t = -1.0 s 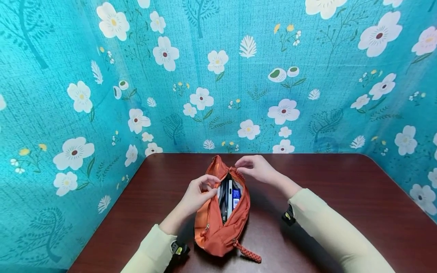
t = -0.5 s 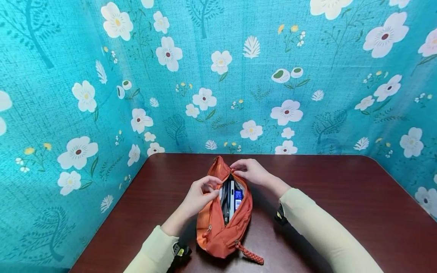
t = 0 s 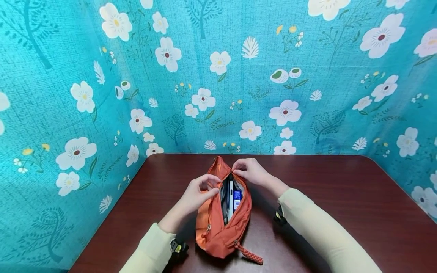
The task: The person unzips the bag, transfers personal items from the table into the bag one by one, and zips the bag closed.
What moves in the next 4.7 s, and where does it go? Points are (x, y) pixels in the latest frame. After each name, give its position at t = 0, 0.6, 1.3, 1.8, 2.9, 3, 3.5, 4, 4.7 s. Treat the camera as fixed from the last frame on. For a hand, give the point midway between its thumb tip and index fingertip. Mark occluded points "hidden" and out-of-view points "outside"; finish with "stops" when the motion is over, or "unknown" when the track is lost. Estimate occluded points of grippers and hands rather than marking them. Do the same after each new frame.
left hand: (222, 185) (221, 161) (228, 165) (229, 165) (226, 167) (226, 167) (227, 168) (221, 172) (212, 214)
right hand: (237, 172) (236, 168) (235, 168) (236, 173) (234, 226) (233, 231) (231, 235) (233, 213) (234, 169)

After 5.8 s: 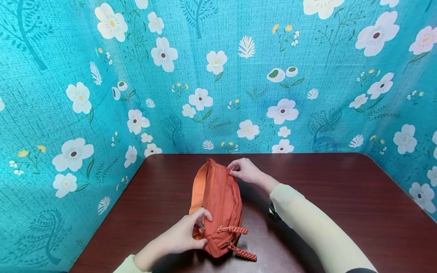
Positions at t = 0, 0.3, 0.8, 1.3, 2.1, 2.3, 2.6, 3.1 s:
orange waist bag: (219, 208) (223, 207) (231, 201) (239, 201) (248, 199) stops
left hand: (212, 232) (211, 230) (210, 216) (212, 203) (222, 187) stops
right hand: (232, 172) (240, 172) (260, 175) (277, 182) (292, 191) (292, 187) (289, 188) (290, 198)

